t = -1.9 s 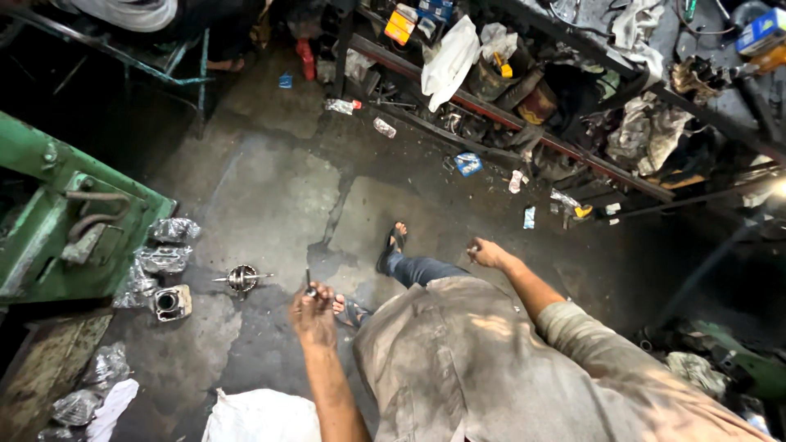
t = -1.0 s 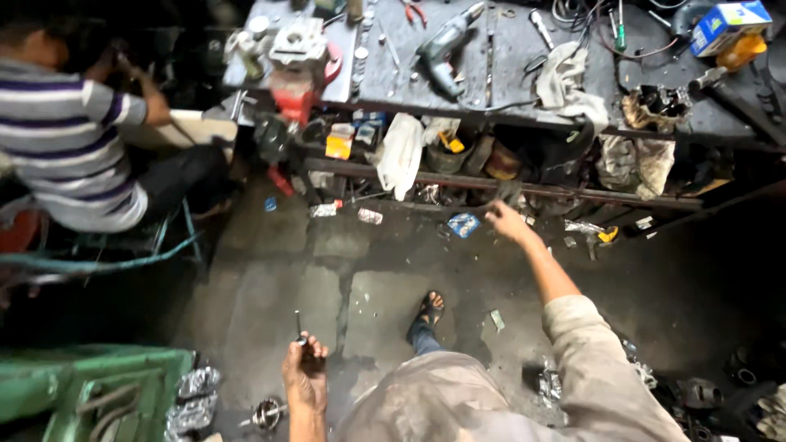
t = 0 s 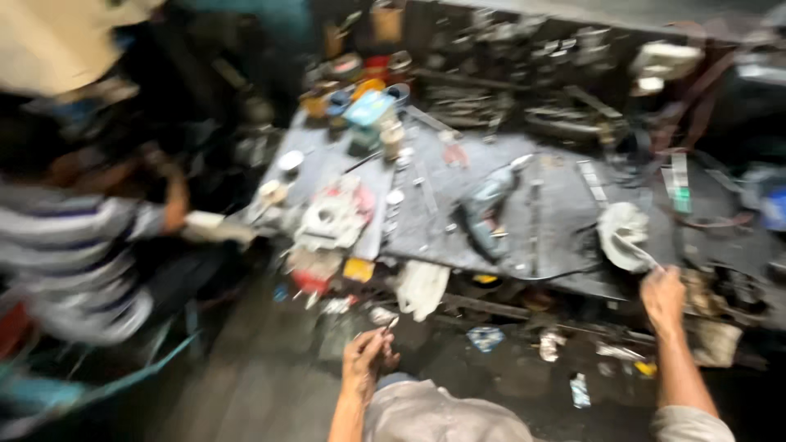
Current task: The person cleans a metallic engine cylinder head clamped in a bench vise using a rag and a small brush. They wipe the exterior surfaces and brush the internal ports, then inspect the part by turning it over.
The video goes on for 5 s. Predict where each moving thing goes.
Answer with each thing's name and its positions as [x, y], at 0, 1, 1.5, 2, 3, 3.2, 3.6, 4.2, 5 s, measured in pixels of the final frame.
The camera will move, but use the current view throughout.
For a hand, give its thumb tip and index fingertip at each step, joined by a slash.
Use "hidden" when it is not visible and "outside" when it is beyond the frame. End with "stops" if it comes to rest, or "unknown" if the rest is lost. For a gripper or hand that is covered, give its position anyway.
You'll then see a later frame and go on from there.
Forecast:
small metal engine valve: [388, 328] [468, 367] [453, 436] [429, 382] [446, 367] [434, 395] [442, 411] hidden hidden
grey rag: [626, 237] [483, 337] [519, 391] [480, 370] [473, 383] [473, 386] [466, 407] [467, 368] [460, 288]
left hand: [377, 337]/[384, 332] [466, 375]/[465, 364] [450, 439]/[451, 421] [420, 405]/[416, 393] [438, 382]/[431, 372] [439, 392]/[435, 389] [434, 424]/[424, 405] [430, 432]/[432, 429] [312, 433]/[316, 426]
right hand: [645, 250]/[649, 258] [498, 340]/[478, 341] [509, 397]/[486, 379] [453, 368]/[439, 346] [426, 383]/[416, 365] [431, 378]/[434, 358] [440, 423]/[435, 414] [448, 337]/[435, 324] [494, 240]/[488, 227]

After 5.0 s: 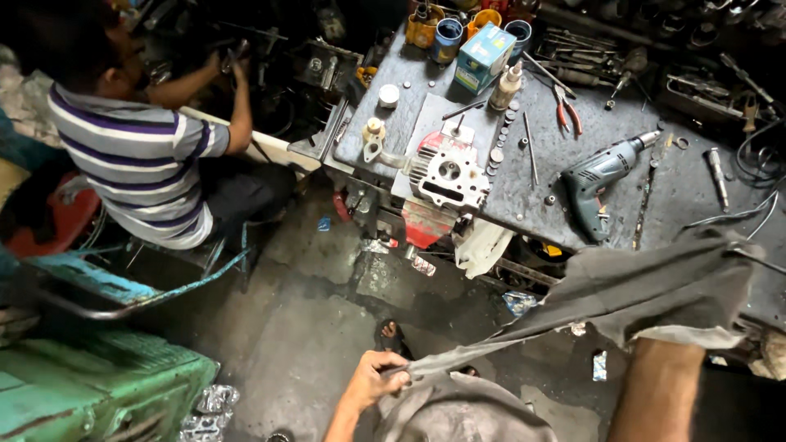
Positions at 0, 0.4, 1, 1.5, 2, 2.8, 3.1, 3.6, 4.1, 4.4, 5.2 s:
small metal engine valve: hidden hidden [550, 235] [592, 209] [572, 171] [437, 128] [445, 134] [452, 125] stops
grey rag: [639, 292] [593, 305] [535, 292] [564, 239] [552, 203] [598, 169] [571, 191] [541, 210] [561, 221] [481, 224] [484, 215]
left hand: [407, 377]/[408, 370] [415, 347]/[415, 331] [555, 257]/[565, 251] [595, 231]/[606, 230] [579, 190]/[588, 186] [449, 127]/[442, 122] [453, 130]/[446, 125] [514, 172]/[518, 141] [510, 263]/[508, 241] [522, 284]/[521, 288] [533, 248]/[535, 261]
right hand: [704, 253]/[695, 235] [636, 261]/[628, 249] [518, 278]/[515, 274] [553, 228]/[546, 222] [549, 220]/[541, 204] [601, 145]/[587, 137] [642, 172]/[588, 161] [584, 230]/[563, 217] [612, 190]/[585, 173] [493, 213]/[473, 180] [481, 198]/[464, 186]

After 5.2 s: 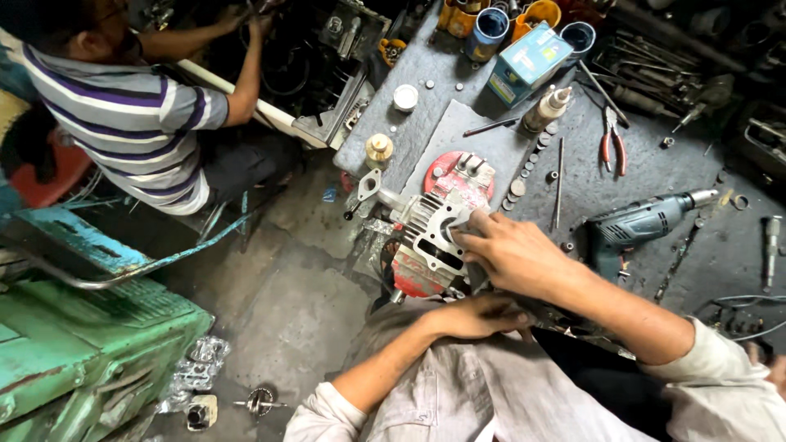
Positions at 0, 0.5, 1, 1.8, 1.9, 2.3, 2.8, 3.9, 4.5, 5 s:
grey rag: [479, 273] [492, 281] [492, 290] [499, 317] [487, 321] [464, 319] [460, 316] [535, 327] [479, 288] [484, 294]
left hand: [526, 322]/[526, 331] [528, 325]/[533, 324] [521, 328]/[527, 327] [485, 342]/[486, 307] [476, 333]/[480, 312] [446, 328]/[445, 315] [459, 347]/[463, 281] [399, 330]/[394, 315] [449, 333]/[436, 326] [462, 327]/[452, 319]
right hand: [478, 260]/[462, 238] [503, 261]/[511, 243] [465, 251]/[465, 237] [514, 329]/[515, 313] [511, 335]/[508, 314] [478, 342]/[469, 317] [473, 334]/[477, 318] [596, 330]/[581, 306] [477, 256]/[465, 239] [480, 252]/[471, 235]

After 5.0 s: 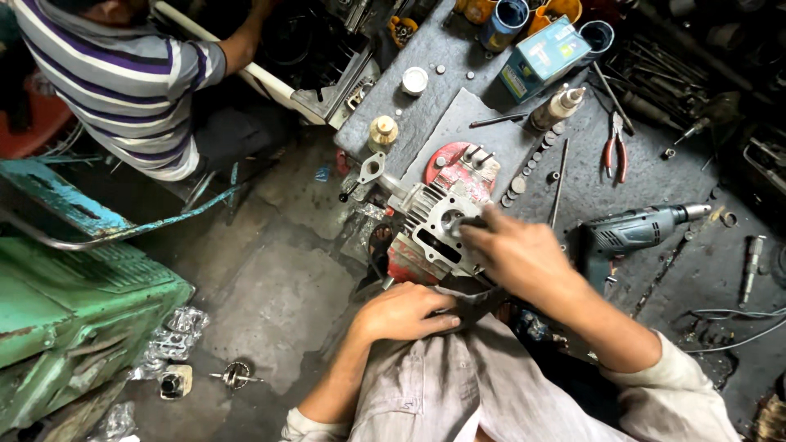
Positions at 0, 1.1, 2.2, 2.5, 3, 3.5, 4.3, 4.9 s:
grey rag: [481, 292] [482, 275] [508, 292] [475, 279] [486, 287] [526, 300] [498, 269] [488, 271]
left hand: [457, 323]/[446, 314] [448, 322]/[440, 312] [488, 324]/[482, 284] [462, 279]/[449, 282] [471, 284]/[466, 282] [486, 360]/[489, 333] [481, 326]/[481, 307] [483, 324]/[482, 300]
right hand: [481, 249]/[474, 231] [471, 232]/[470, 232] [535, 284]/[513, 246] [527, 274]/[503, 261] [492, 316]/[499, 315] [565, 322]/[551, 293] [521, 246]/[504, 239] [499, 239]/[478, 225]

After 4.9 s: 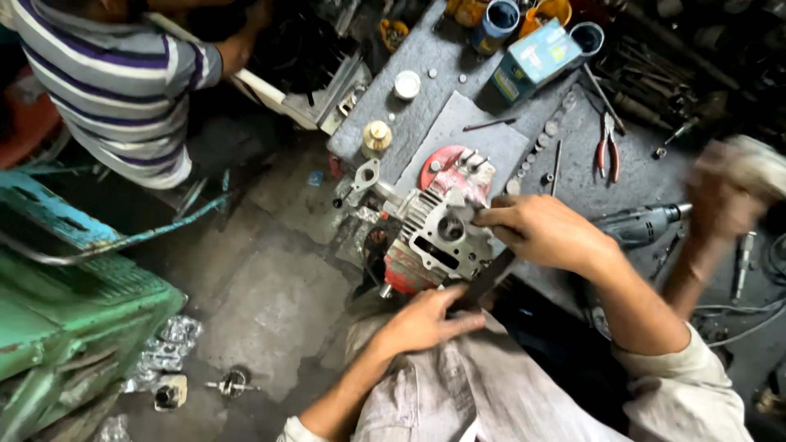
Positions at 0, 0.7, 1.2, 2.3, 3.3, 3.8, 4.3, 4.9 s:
grey rag: [489, 270] [499, 286] [495, 281] [483, 305] [621, 188] stops
left hand: [485, 324]/[483, 299] [484, 323]/[493, 304] [485, 321]/[490, 306] [490, 300]/[500, 289] [415, 395]/[427, 388] [333, 410]/[331, 397] outside/[358, 436] [372, 417]/[364, 411]
right hand: [499, 237]/[478, 224] [500, 254]/[481, 235] [477, 243]/[466, 236] [519, 341]/[528, 301] [433, 361]/[435, 348] [404, 421]/[417, 412] [451, 414]/[452, 410] [564, 282]/[571, 274]

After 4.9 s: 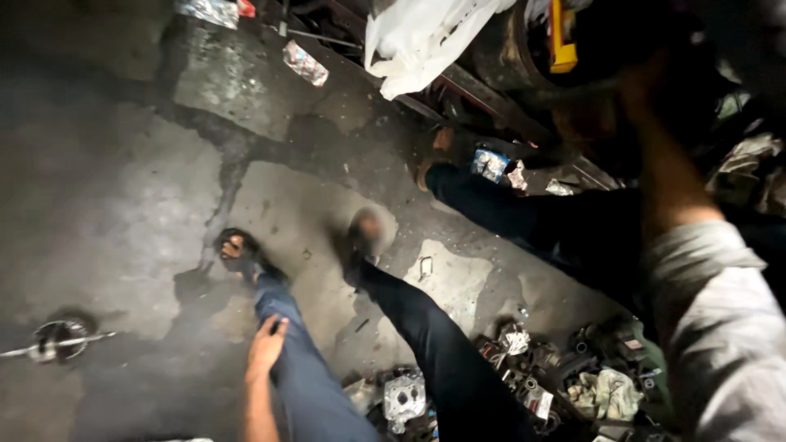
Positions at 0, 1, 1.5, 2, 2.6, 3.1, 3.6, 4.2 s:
white cloth with pink pattern: hidden hidden [170, 367] outside hidden hidden hidden hidden
left hand: [289, 315]/[277, 309] [293, 307]/[292, 303] [199, 314]/[199, 258] outside unknown
right hand: [578, 35]/[590, 17] [553, 120]/[557, 102] [387, 337]/[378, 306] outside/[238, 403] unknown

